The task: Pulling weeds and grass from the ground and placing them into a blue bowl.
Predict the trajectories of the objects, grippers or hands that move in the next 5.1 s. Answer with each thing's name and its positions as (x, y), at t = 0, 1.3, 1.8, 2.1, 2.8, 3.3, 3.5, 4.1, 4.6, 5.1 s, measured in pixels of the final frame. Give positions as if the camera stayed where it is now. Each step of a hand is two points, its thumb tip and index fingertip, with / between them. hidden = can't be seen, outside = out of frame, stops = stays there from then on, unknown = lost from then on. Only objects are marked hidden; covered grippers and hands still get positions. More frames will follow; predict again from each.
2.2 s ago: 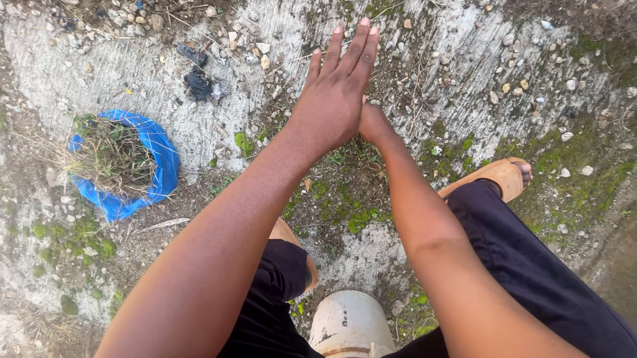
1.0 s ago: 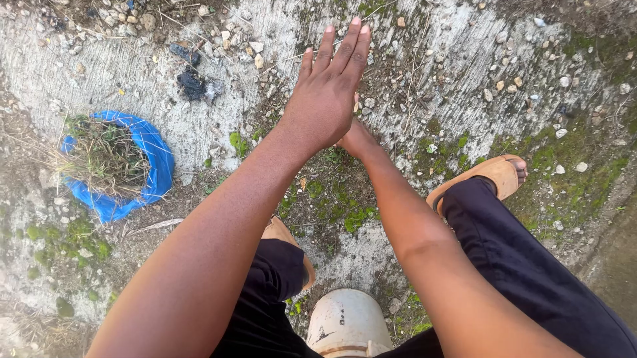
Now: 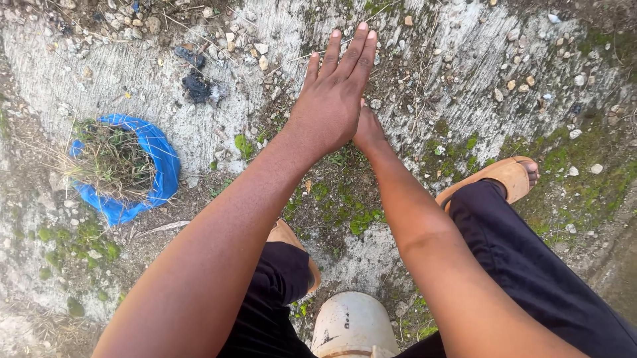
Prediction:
left hand: (353, 93)/(373, 33) (363, 92)/(379, 29) (360, 90)/(372, 28) (349, 86)/(363, 27) (345, 87)/(362, 28) (317, 87)/(323, 23) (298, 90)/(296, 23) (261, 103)/(264, 24) (325, 137)/(306, 38) (325, 128)/(297, 34)
right hand: (352, 100)/(348, 110) (334, 126)/(337, 115) (340, 120)/(348, 109) (319, 133)/(322, 112) (314, 131)/(317, 109) (303, 134)/(310, 119) (294, 126)/(300, 109) (331, 84)/(330, 82) (389, 103)/(376, 97) (387, 53)/(385, 61)

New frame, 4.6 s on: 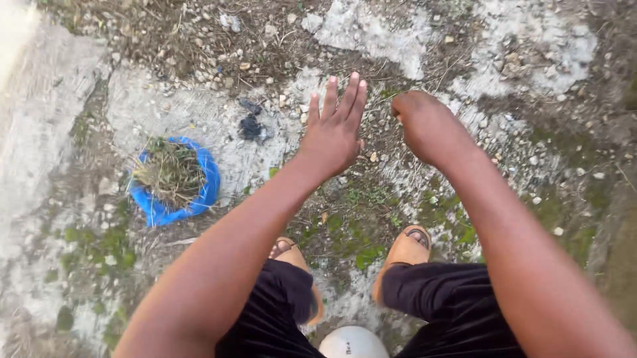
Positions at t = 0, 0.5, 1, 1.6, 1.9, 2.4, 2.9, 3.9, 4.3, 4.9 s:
left hand: (362, 143)/(362, 79) (363, 137)/(358, 77) (345, 153)/(338, 94) (310, 147)/(301, 91) (296, 153)/(280, 98) (305, 142)/(292, 85) (293, 158)/(279, 106) (305, 156)/(293, 101) (309, 158)/(297, 106) (308, 150)/(291, 98)
right hand: (408, 117)/(400, 114) (405, 94)/(404, 99) (380, 110)/(378, 112) (325, 131)/(325, 130) (332, 144)/(330, 143) (320, 167)/(319, 167) (322, 165)/(323, 163) (311, 174)/(313, 173) (324, 174)/(324, 170) (320, 171)/(312, 171)

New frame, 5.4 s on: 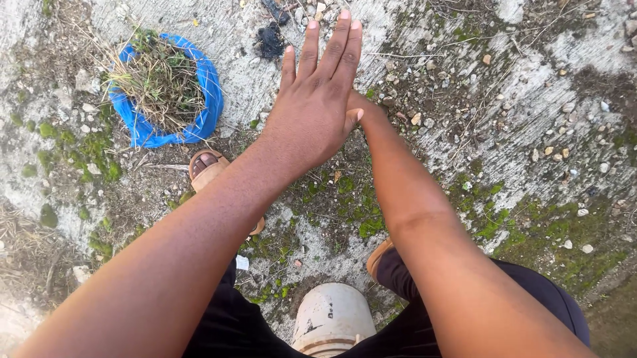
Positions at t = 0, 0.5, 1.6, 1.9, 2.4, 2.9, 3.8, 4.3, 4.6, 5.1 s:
bunch of small green weeds: hidden hidden (329, 99) (331, 102) (332, 112) hidden hidden hidden hidden (148, 88)
left hand: (357, 112)/(354, 27) (352, 115)/(344, 24) (304, 122)/(281, 39) (286, 129)/(257, 41) (297, 125)/(274, 39) (319, 122)/(297, 31) (282, 98)/(233, 0) (205, 87)/outside (191, 121)/(124, 56) (134, 116)/(58, 75)
right hand: (317, 96)/(316, 82) (333, 97)/(323, 86) (329, 96)/(330, 95) (336, 103)/(331, 102) (332, 110)/(333, 109) (328, 130)/(329, 121) (281, 44)/(284, 43) (242, 60)/(244, 57) (196, 69)/(198, 65) (128, 92)/(117, 82)

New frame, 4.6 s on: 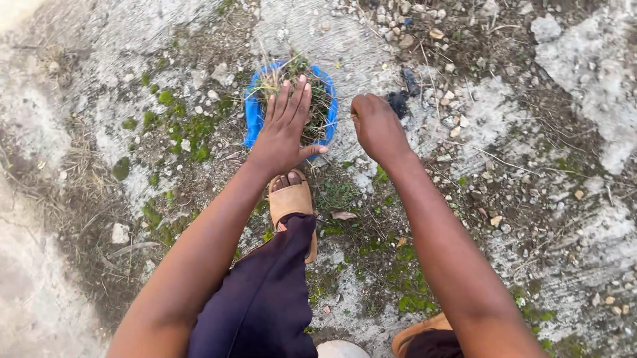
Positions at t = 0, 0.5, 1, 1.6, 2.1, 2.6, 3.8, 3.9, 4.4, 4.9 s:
bunch of small green weeds: hidden (283, 106) (287, 118) stops
left hand: (329, 154)/(309, 85) (290, 133)/(249, 78) (275, 134)/(262, 99) (309, 157)/(296, 112) (337, 178)/(339, 108) (373, 266)/(387, 203) (375, 258)/(386, 198) (367, 252)/(377, 195) (334, 196)/(351, 139) (335, 197)/(368, 152)
right hand: (354, 115)/(359, 113) (283, 108)/(281, 98) (284, 134)/(278, 103) (335, 140)/(330, 112) (378, 167)/(376, 129) (400, 268)/(403, 202) (407, 235)/(405, 169) (399, 231)/(396, 169) (377, 199)/(389, 152) (367, 193)/(373, 171)

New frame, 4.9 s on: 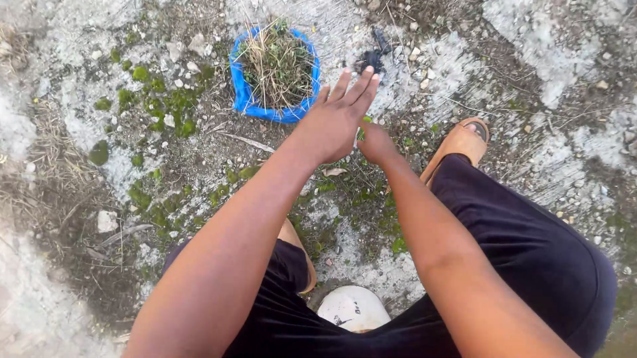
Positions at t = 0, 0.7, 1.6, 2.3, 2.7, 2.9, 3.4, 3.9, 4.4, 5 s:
left hand: (345, 125)/(373, 75) (348, 120)/(370, 71) (340, 117)/(363, 73) (347, 121)/(362, 76) (347, 121)/(364, 74) (348, 121)/(363, 72) (347, 120)/(358, 70) (343, 120)/(356, 70) stops
right hand: (359, 141)/(362, 121) (331, 144)/(338, 137) (340, 124)/(340, 122) (342, 129)/(342, 123) (339, 135)/(342, 133) (343, 133)/(344, 135) (320, 141)/(320, 129) (313, 158)/(320, 132) (314, 156)/(316, 137) (327, 132)/(326, 120)

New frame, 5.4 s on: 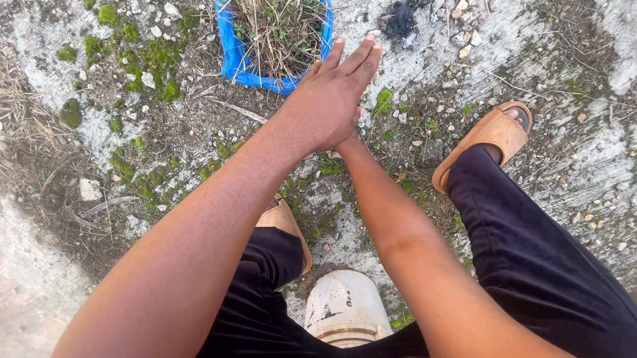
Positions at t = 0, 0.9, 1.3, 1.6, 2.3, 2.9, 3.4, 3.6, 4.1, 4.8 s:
left hand: (355, 111)/(377, 46) (353, 115)/(376, 52) (351, 113)/(370, 48) (352, 111)/(372, 46) (352, 115)/(373, 53) (353, 116)/(370, 54) (356, 113)/(374, 53) (358, 111)/(378, 52) (357, 115)/(378, 57) (361, 116)/(383, 58)
right hand: (317, 127)/(319, 100) (324, 131)/(330, 107) (338, 110)/(336, 96) (318, 128)/(327, 108) (316, 127)/(323, 107) (330, 123)/(331, 113) (337, 119)/(339, 105) (337, 124)/(336, 111) (329, 126)/(335, 107) (333, 128)/(342, 113)

